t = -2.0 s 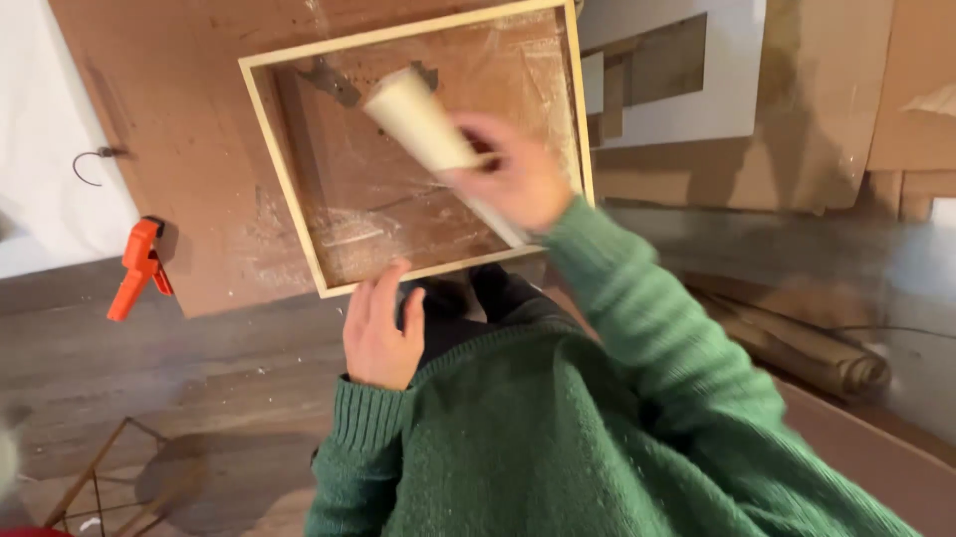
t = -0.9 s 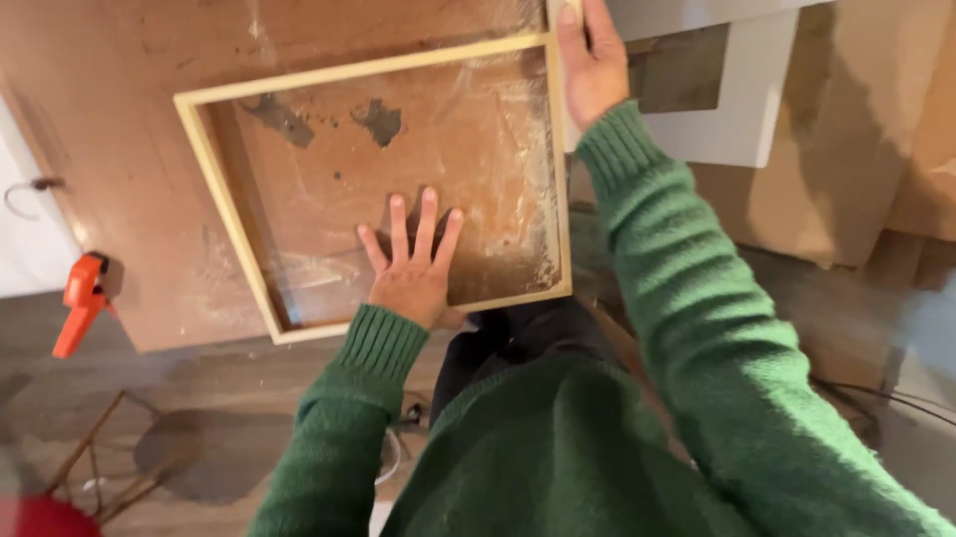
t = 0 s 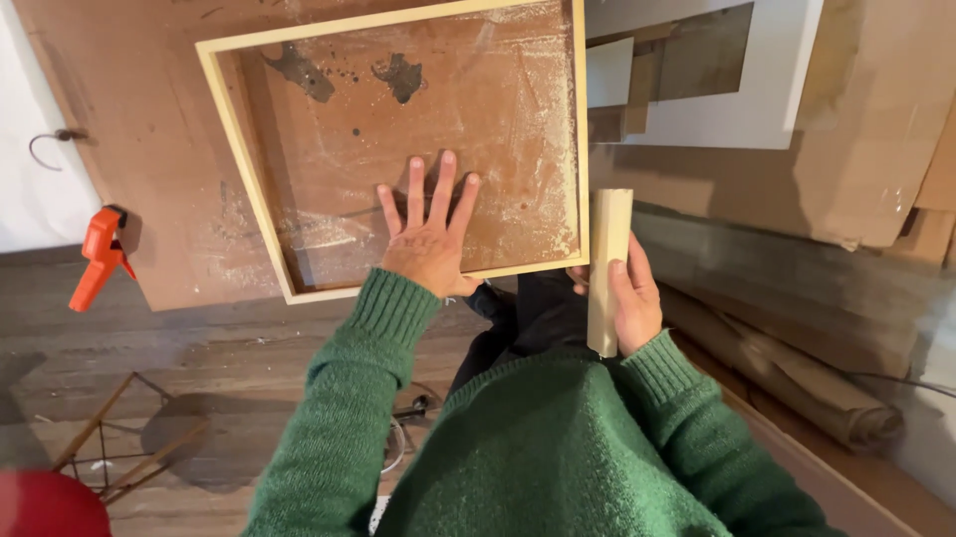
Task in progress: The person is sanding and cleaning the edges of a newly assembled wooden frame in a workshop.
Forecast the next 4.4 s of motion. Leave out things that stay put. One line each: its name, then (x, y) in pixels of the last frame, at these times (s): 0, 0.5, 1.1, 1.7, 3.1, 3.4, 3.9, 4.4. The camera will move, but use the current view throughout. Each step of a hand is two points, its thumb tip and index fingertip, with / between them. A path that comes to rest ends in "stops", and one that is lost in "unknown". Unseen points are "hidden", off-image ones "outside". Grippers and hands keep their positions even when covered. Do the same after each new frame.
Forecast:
rectangular wooden frame: (406, 149) (424, 156) (363, 218) (138, 274) (426, 396) (453, 399) (451, 414) (454, 425)
long cream sanding block: (608, 272) (629, 269) (629, 296) (499, 176) (505, 182) stops
left hand: (477, 293)/(471, 179) (469, 291)/(479, 263) (396, 287)/(408, 260) (75, 340)/(32, 312) (411, 451)/(384, 422) (458, 446)/(456, 421) (303, 423)/(293, 403) (393, 444)/(362, 416)
right hand: (619, 261)/(618, 225) (644, 256)/(641, 221) (630, 294)/(635, 240) (484, 196)/(464, 145) (564, 357)/(553, 340) (580, 363)/(571, 346) (618, 413)/(628, 364) (498, 437)/(483, 419)

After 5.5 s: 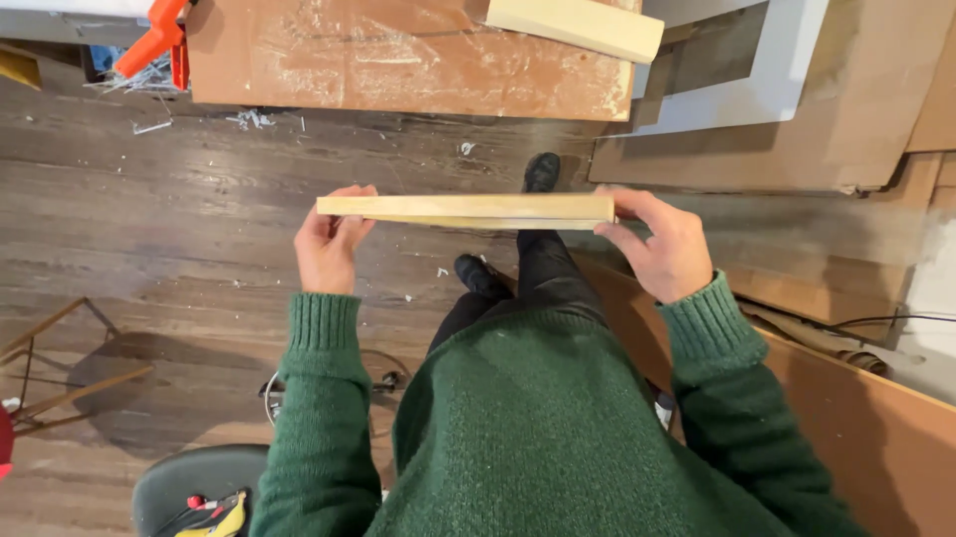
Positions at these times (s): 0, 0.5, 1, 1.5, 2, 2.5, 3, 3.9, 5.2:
rectangular wooden frame: (466, 210) (501, 211) (537, 232) outside outside outside outside outside outside
long cream sanding block: (575, 24) (575, 24) (575, 24) (575, 24) (575, 24) outside (666, 42) (657, 41) (640, 118)
left hand: (359, 214)/(348, 184) (454, 235)/(441, 182) (339, 242)/(371, 227) (350, 130)/(345, 90) (478, 113)/(485, 81) (502, 125)/(511, 109) (493, 120)/(496, 105) (528, 140)/(532, 34) (536, 141)/(549, 25)
right hand: (596, 238)/(603, 190) (582, 221)/(579, 194) (730, 325)/(714, 283) (598, 135)/(594, 123) (569, 107)/(577, 71) (610, 31)/outside (659, 63)/(676, 31) (650, 52)/(665, 19) (644, 107)/(655, 80)

